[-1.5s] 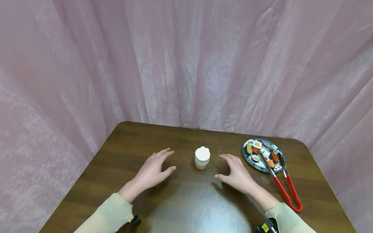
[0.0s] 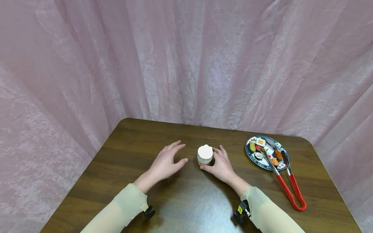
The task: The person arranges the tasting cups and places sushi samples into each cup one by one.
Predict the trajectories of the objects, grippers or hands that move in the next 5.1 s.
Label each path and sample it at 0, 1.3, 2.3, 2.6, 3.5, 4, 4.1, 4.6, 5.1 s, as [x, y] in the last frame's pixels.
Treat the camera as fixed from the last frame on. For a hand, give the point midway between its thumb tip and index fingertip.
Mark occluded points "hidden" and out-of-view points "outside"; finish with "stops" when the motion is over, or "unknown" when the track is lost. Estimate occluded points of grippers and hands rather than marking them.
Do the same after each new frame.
green paper cup with petal rim: [205, 152] [205, 152] [205, 154] [205, 153] [202, 143] [171, 133] [167, 132] [162, 134] [162, 135]
left hand: [185, 151] [202, 151] [203, 153] [204, 152] [199, 142] [170, 132] [166, 132] [160, 134] [159, 133]

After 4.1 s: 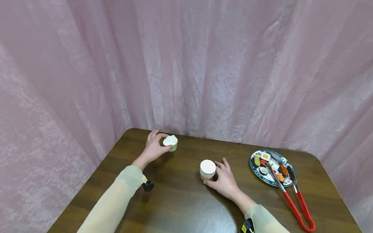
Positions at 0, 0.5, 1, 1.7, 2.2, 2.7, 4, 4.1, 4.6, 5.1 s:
left hand: [170, 142] [163, 144] [163, 143] [178, 148] [195, 162] [200, 163] [205, 166] stops

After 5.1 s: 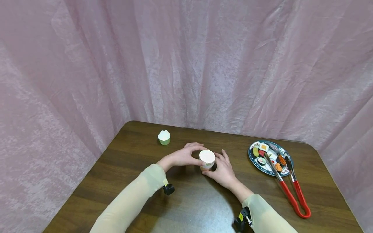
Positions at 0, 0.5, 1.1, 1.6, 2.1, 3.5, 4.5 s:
white patterned paper cup: [207, 159] [207, 155] [204, 148] [195, 138] [187, 139] [182, 140] [181, 139]
left hand: [205, 156] [204, 153] [201, 147] [192, 137] [185, 138] [179, 139] [178, 131]

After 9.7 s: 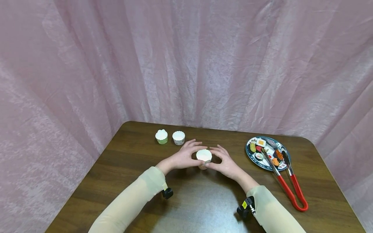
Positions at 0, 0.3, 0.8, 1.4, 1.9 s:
pale green patterned paper cup: [204, 157] [204, 156] [204, 155] [203, 146] [198, 130]
left hand: [204, 154] [204, 154] [204, 153] [203, 144] [198, 130]

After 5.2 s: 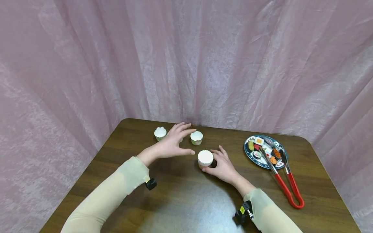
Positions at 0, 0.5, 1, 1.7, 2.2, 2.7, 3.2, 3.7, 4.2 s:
white scalloped paper cup: [205, 158] [205, 158] [205, 159] [205, 159] [205, 159] [205, 158] [205, 154] [198, 142] [203, 136]
left hand: [194, 140] [198, 153] [202, 157] [204, 158] [204, 158] [204, 156] [204, 152] [197, 141] [201, 134]
right hand: [203, 162] [203, 164] [203, 165] [202, 164] [202, 164] [202, 163] [203, 163] [203, 166] [209, 172]

